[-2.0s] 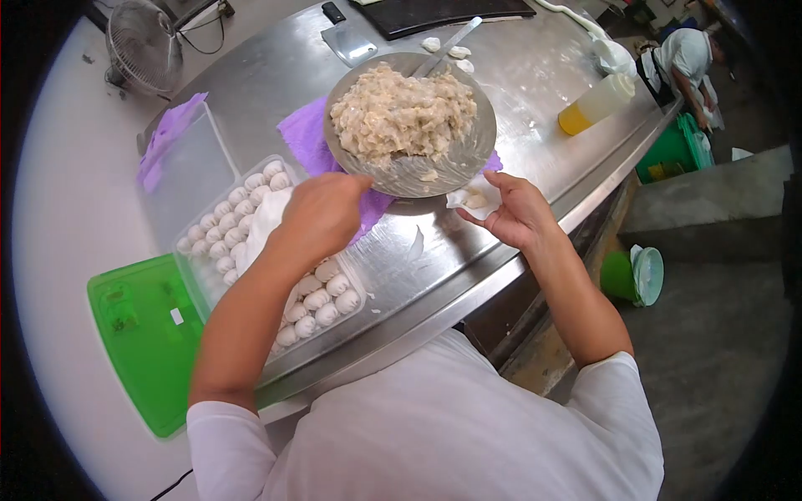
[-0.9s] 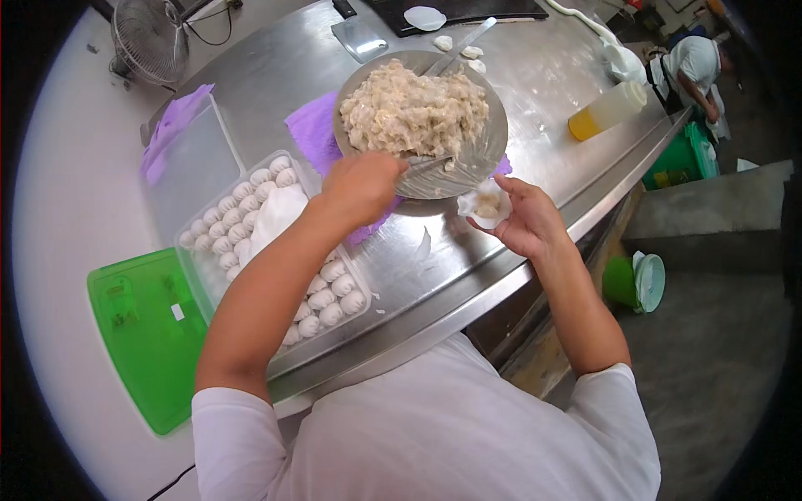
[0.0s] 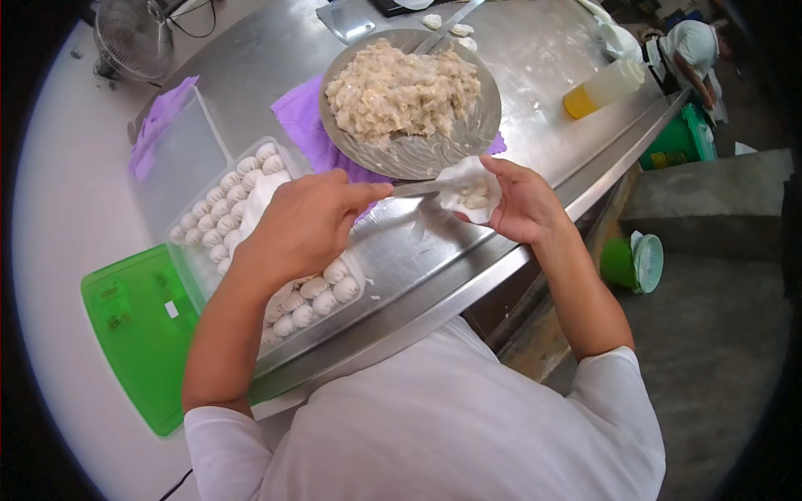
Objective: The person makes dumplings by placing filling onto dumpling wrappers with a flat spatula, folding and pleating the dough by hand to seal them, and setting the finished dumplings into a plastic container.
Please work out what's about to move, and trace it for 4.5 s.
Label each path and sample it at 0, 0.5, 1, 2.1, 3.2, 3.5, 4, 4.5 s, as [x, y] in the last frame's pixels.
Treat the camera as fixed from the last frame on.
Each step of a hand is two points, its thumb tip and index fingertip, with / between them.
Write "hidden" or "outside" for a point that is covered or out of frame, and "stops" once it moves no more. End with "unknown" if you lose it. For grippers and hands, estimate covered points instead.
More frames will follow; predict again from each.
flat metal spatula: [414, 189] [372, 166] [372, 169] [366, 153] [356, 160] stops
white dumpling wrapper with filling: [470, 192] [466, 200] [466, 197] [460, 184] [374, 366] [333, 454] outside outside
left hand: [353, 211]/[390, 190] [313, 174]/[340, 161] [322, 182]/[346, 167] [339, 178]/[349, 162] [429, 375]/[365, 311] [381, 450]/[325, 429] outside outside
right hand: [488, 155]/[458, 162] [475, 165]/[455, 175] [475, 167]/[456, 175] [474, 156]/[450, 153] [427, 364]/[386, 290] [381, 456]/[331, 408] outside outside

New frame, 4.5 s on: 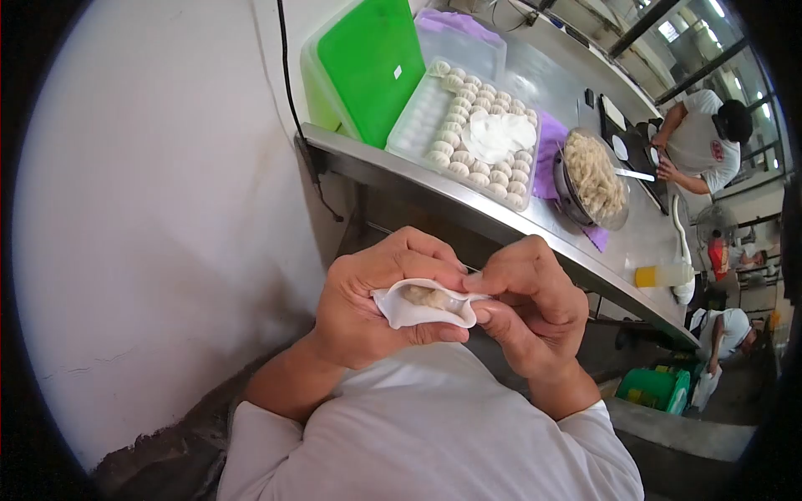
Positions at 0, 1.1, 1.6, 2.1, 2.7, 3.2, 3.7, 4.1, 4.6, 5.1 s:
white dumpling wrapper with filling: [429, 302] [401, 304] [424, 296] [432, 282] [527, 247] [573, 189] [571, 155] [575, 158] [559, 132] [495, 48]
left hand: [461, 337]/[460, 287] [424, 330]/[415, 287] [430, 318]/[429, 284] [431, 298]/[426, 262] [523, 241]/[523, 225] [563, 172]/[566, 169] [574, 158]/[578, 147] [577, 161]/[578, 147] [561, 133]/[559, 120] [501, 52]/[492, 40]
right hand: [470, 313]/[473, 288] [432, 322]/[437, 301] [440, 311]/[451, 286] [445, 290]/[456, 270] [530, 247]/[540, 232] [583, 203]/[591, 179] [583, 155]/[576, 170] [588, 151]/[578, 168] [575, 126]/[567, 148] [522, 54]/[513, 72]

